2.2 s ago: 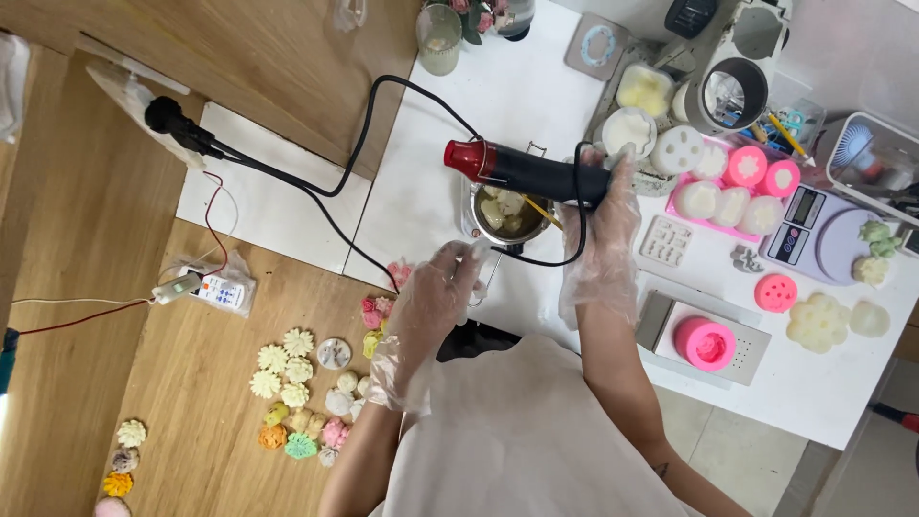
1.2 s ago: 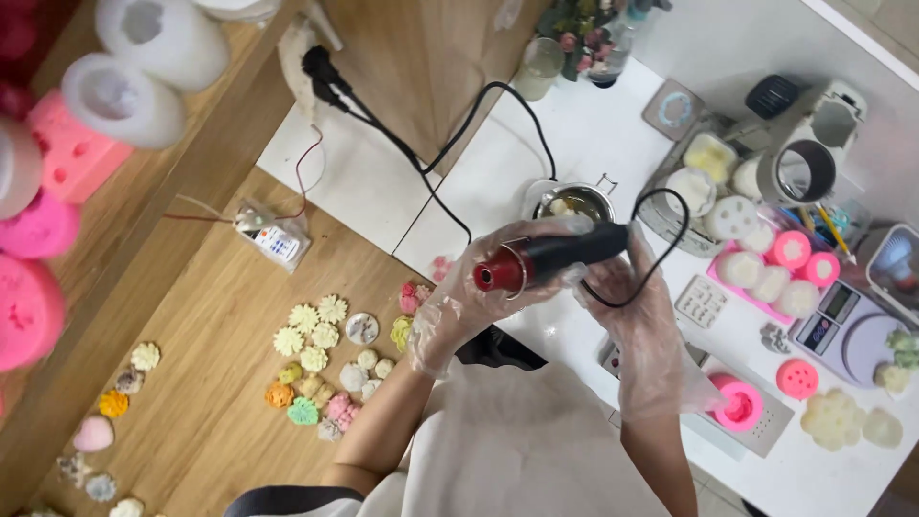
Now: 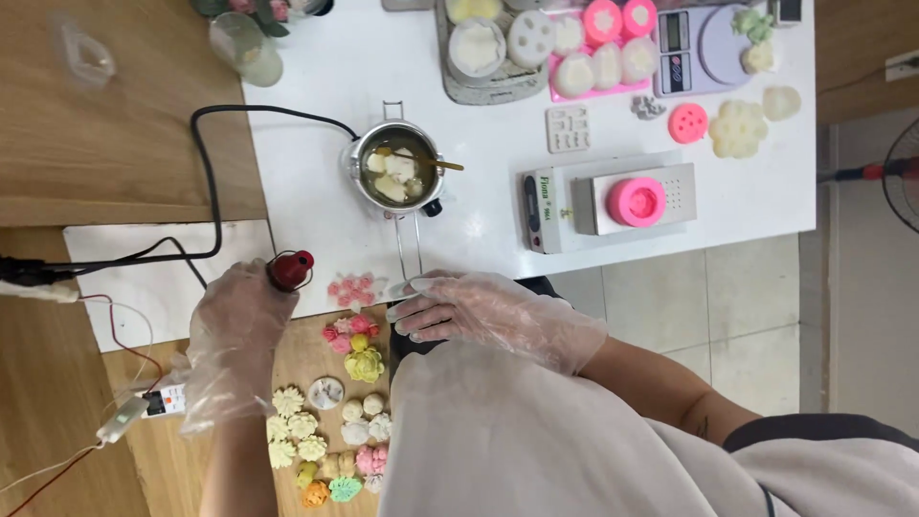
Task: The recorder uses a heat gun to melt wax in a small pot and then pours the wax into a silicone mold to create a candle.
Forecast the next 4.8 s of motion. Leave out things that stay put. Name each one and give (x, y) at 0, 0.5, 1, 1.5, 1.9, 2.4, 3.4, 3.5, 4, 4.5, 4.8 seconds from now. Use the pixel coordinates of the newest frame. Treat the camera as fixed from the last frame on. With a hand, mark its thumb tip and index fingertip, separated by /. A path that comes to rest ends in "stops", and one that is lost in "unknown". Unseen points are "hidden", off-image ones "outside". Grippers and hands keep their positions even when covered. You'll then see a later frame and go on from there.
black and red heat gun: (280, 279) (264, 265) (229, 304) (230, 314) stops
small steel melting pot: (396, 167) (396, 167) (396, 167) (396, 167) (398, 184) (405, 186) (506, 212) (522, 216) (539, 222) (548, 215) (550, 211)
long gold spoon: (428, 161) (428, 161) (428, 161) (417, 156) (403, 158) (416, 158) (610, 154) (630, 156) (636, 168) (646, 172) (641, 186)
left hand: (296, 281)/(266, 283) (262, 273)/(249, 278) (273, 252)/(235, 240) (328, 261)/(320, 239) (364, 244)/(404, 241) (408, 235)/(419, 261) (560, 293)/(557, 332) (587, 297)/(583, 338) (630, 304)/(620, 331) (637, 297)/(621, 325) (635, 292)/(620, 323)
right hand: (430, 284)/(408, 295) (484, 267)/(457, 274) (475, 197)/(484, 183) (436, 145)/(452, 138) (413, 150)/(419, 150) (428, 155)/(429, 143) (732, 122)/(696, 136) (777, 123)/(737, 130) (776, 138)/(731, 145) (773, 139)/(735, 148) (749, 153)/(716, 165)

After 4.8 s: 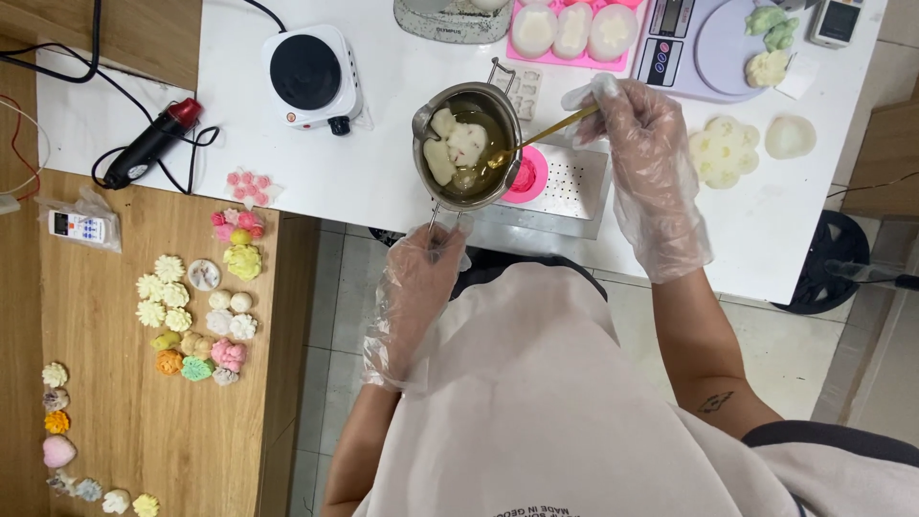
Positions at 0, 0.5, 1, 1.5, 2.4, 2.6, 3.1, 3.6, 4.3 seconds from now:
small steel melting pot: (468, 145) (474, 144) (477, 145) (480, 144) (483, 143) stops
right hand: (605, 91)/(581, 105) (592, 87)/(571, 101) (595, 80)/(573, 99) (584, 88)/(568, 110) (588, 79)/(566, 106) (579, 90)/(560, 111) (586, 80)/(568, 104) (578, 91)/(563, 116) (586, 78)/(568, 102)

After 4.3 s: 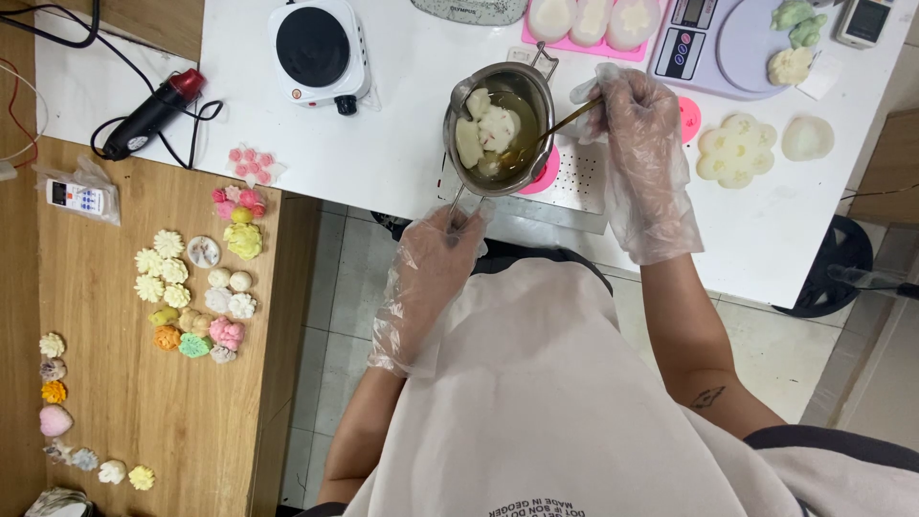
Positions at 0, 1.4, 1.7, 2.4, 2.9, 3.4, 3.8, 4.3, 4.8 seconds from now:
long gold spoon: (554, 128) (551, 86) (571, 89) (567, 108) stops
right hand: (607, 70)/(586, 94) (620, 67)/(593, 87) (649, 60)/(619, 65) (628, 72)/(601, 90) (628, 71)/(602, 85) stops

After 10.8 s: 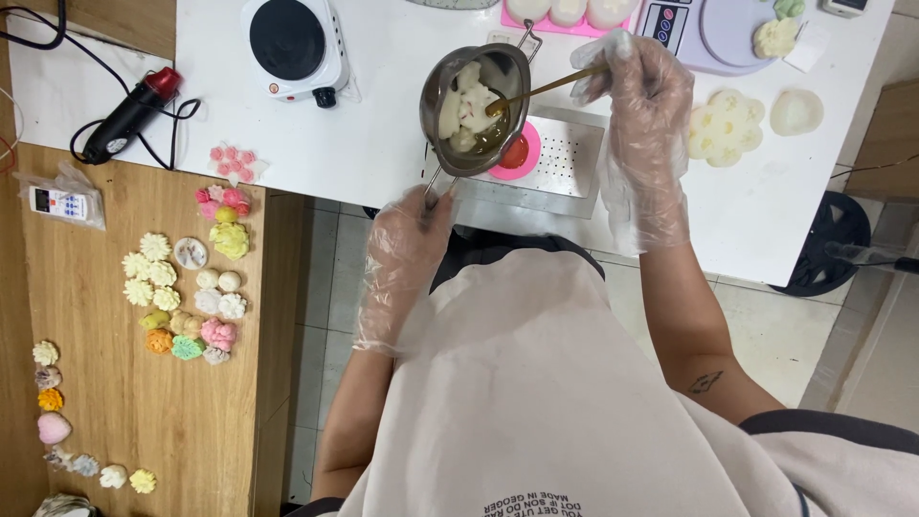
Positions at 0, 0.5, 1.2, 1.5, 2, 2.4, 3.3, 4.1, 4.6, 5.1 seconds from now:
small steel melting pot: (475, 109) (438, 100) (298, 24) (271, 27) (281, 46) stops
long gold spoon: (546, 86) (533, 88) (580, 148) (592, 163) (576, 157) (581, 158) (570, 150) (572, 156) (579, 163) (580, 165)
left hand: (448, 195)/(434, 211) (433, 187)/(424, 215) (316, 111)/(324, 135) (290, 99)/(296, 126) (273, 100)/(250, 99) (223, 104)/(197, 96) (330, 122)/(309, 108) stops
right hand: (616, 48)/(591, 62) (601, 42)/(568, 63) (655, 144)/(618, 146) (658, 180)/(627, 175) (650, 170)/(622, 170) (656, 180)/(635, 185) (646, 157)/(621, 167) (651, 156)/(624, 166) (655, 160)/(627, 173) (656, 161)/(630, 174)

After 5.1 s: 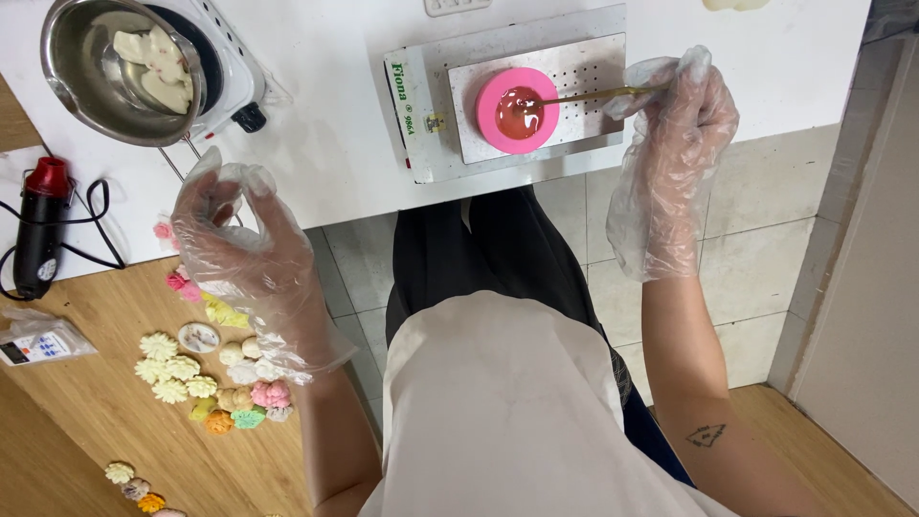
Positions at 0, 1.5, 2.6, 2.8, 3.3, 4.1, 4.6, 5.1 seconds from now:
small steel melting pot: (121, 69) (121, 69) (103, 60) (174, 47) (364, 70) (326, 53) (330, 60) (326, 61)
long gold spoon: (589, 96) (587, 105) (571, 102) (555, 96) (454, 58) (460, 62) (534, 75) (538, 82)
left hand: (254, 178)/(219, 176) (248, 178)/(216, 176) (158, 170)/(204, 194) (208, 165)/(249, 188) (321, 188)/(356, 223) (293, 187)/(335, 227) (301, 185)/(338, 230) (299, 185)/(339, 233)
right hand: (700, 67)/(657, 86) (687, 56)/(642, 85) (682, 48)/(629, 82) (673, 44)/(614, 77) outside/(524, 20) (597, 46)/(548, 59) (641, 36)/(598, 55) (625, 32)/(596, 76)

